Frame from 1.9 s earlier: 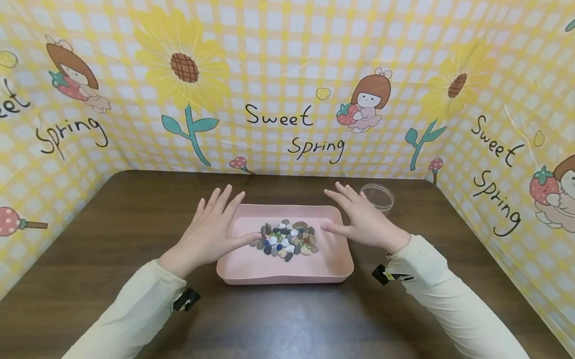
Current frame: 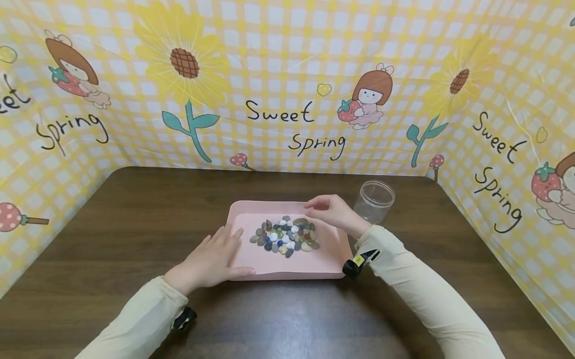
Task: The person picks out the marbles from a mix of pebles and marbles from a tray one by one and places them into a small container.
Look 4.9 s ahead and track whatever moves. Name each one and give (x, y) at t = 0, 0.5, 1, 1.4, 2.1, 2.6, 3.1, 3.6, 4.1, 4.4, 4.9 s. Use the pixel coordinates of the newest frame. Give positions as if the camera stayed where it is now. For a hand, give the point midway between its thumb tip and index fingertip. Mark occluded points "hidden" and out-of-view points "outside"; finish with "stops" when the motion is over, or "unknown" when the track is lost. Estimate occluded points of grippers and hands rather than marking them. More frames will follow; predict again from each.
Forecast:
dark glass marble: hidden hidden hidden hidden (300, 228) (300, 228) (300, 228) (299, 224) (298, 218) (299, 213) (301, 205)
right hand: (296, 210) (290, 209) (290, 217) (291, 222) (291, 226) (291, 227) (291, 227) (289, 222) (288, 215) (289, 210) (292, 204)

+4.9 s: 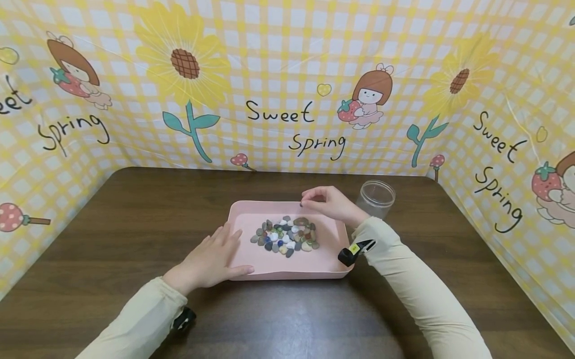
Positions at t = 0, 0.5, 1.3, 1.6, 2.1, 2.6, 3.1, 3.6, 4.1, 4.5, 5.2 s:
dark glass marble: (301, 205) (311, 199) (339, 191) (348, 189) (363, 184) (375, 183) (381, 183) (383, 186) (381, 188) hidden hidden
right hand: (293, 204) (302, 197) (329, 189) (338, 185) (352, 179) (366, 178) (372, 180) (374, 183) (373, 185) (373, 187) (371, 176)

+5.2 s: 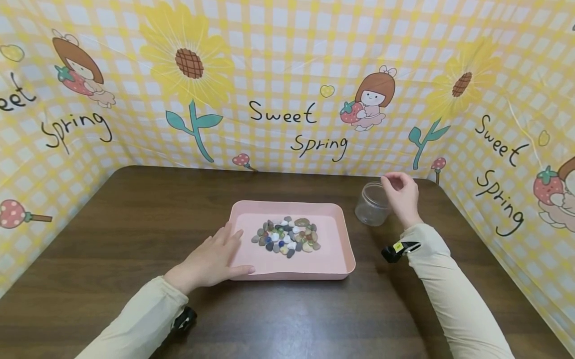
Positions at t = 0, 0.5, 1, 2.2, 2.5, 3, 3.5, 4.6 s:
right hand: (372, 178) (342, 178) (315, 189) (295, 225) (296, 233) (299, 240) stops

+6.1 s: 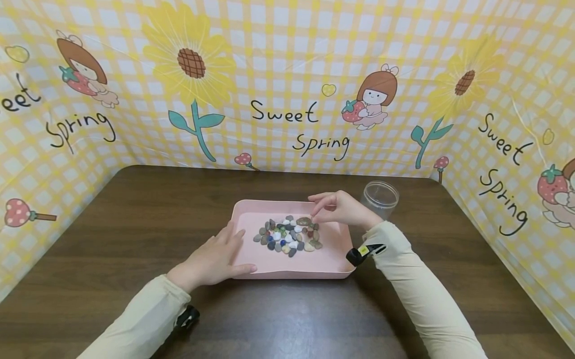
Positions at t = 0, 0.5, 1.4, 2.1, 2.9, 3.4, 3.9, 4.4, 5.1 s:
yellow-green glass marble: (312, 219) (317, 217) (340, 199) (361, 189) (383, 185) (388, 188) hidden hidden hidden
right hand: (303, 218) (308, 216) (331, 196) (352, 183) (373, 180) (377, 185) (379, 189) (380, 190) (355, 179)

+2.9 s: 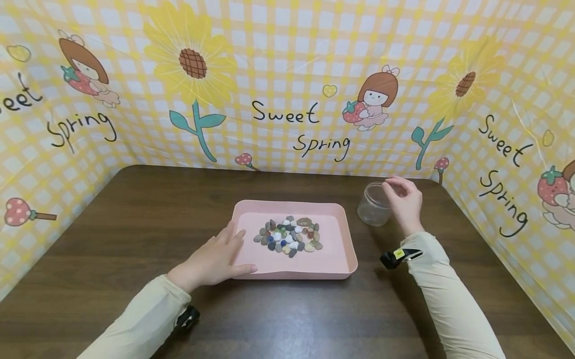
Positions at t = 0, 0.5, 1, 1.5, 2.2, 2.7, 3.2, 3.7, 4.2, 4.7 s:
right hand: (374, 181) (378, 185) (379, 190) (381, 190) (355, 180) (315, 201) (301, 210) (298, 218) (301, 232) (302, 240)

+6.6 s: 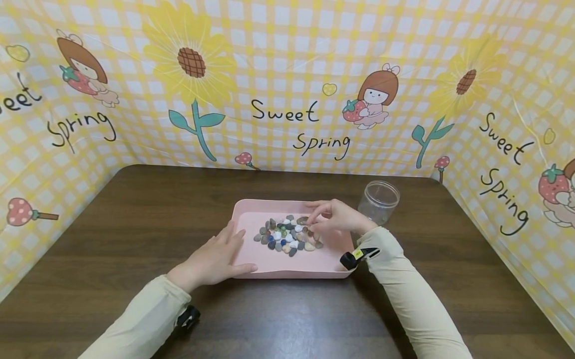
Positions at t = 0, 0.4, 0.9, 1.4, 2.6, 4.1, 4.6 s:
green glass marble: (307, 227) (309, 222) (316, 218) (322, 214) (356, 194) (385, 188) (389, 192)
right hand: (300, 226) (301, 222) (308, 217) (314, 213) (346, 190) (376, 184) (380, 189)

